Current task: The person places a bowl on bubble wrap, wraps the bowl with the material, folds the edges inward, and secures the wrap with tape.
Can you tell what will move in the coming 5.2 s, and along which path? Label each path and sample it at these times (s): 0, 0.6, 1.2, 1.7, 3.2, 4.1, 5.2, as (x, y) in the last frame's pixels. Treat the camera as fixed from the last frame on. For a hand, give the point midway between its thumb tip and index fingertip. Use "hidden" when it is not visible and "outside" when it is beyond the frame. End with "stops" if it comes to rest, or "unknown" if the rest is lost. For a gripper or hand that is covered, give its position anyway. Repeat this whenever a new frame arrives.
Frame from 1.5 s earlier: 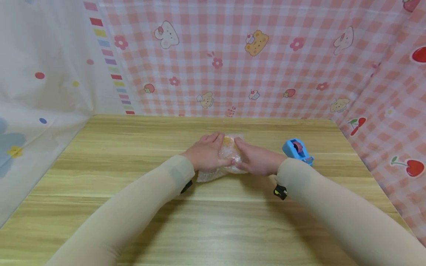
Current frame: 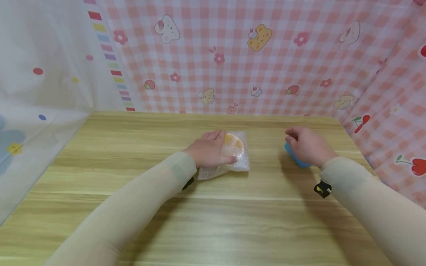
right hand: (280, 136) (304, 146) (304, 152) (303, 152) (300, 151) (300, 146) (301, 145)

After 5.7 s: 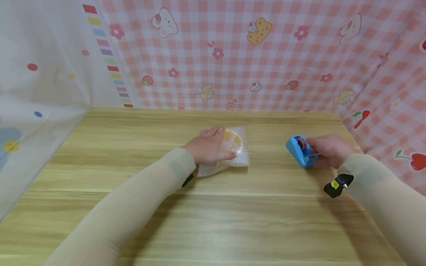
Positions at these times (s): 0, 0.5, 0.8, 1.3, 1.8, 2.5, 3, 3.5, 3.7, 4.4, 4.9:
blue tape dispenser: (301, 151) (298, 152) (298, 152) (296, 149) (298, 147) (297, 148) (296, 148) (284, 154) (284, 155) (283, 156) (286, 153)
right hand: (303, 142) (300, 149) stops

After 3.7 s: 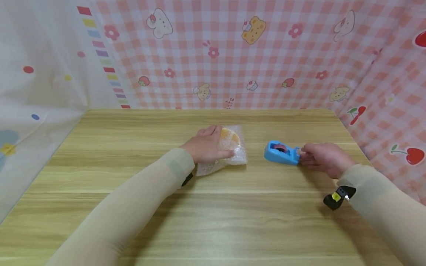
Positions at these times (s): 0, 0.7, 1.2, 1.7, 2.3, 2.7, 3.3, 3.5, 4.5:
right hand: (293, 151) (293, 151) (289, 157) (293, 162) (297, 160) (300, 155) (293, 161) stops

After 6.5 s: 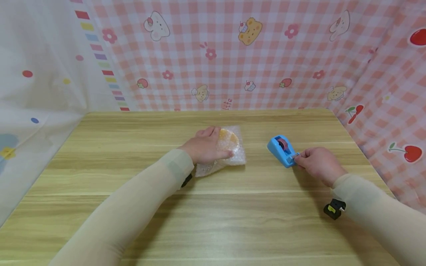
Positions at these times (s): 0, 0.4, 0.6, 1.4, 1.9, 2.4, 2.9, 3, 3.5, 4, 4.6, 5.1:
right hand: (292, 162) (292, 162) (292, 163) (294, 164) (295, 164) (297, 167) (298, 159) (297, 157) (279, 150) (276, 141) (264, 133) (260, 138)

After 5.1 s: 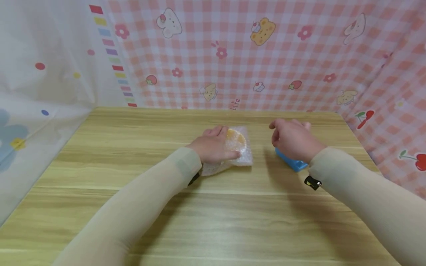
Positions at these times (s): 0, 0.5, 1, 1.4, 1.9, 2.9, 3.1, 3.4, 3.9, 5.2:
strip of clear tape: hidden hidden (239, 138) (232, 139) (229, 142) hidden hidden hidden hidden hidden
right hand: (268, 139) (252, 139) (238, 137) (232, 135) (227, 138) (232, 146) (232, 146) (233, 146) (233, 147) (238, 144)

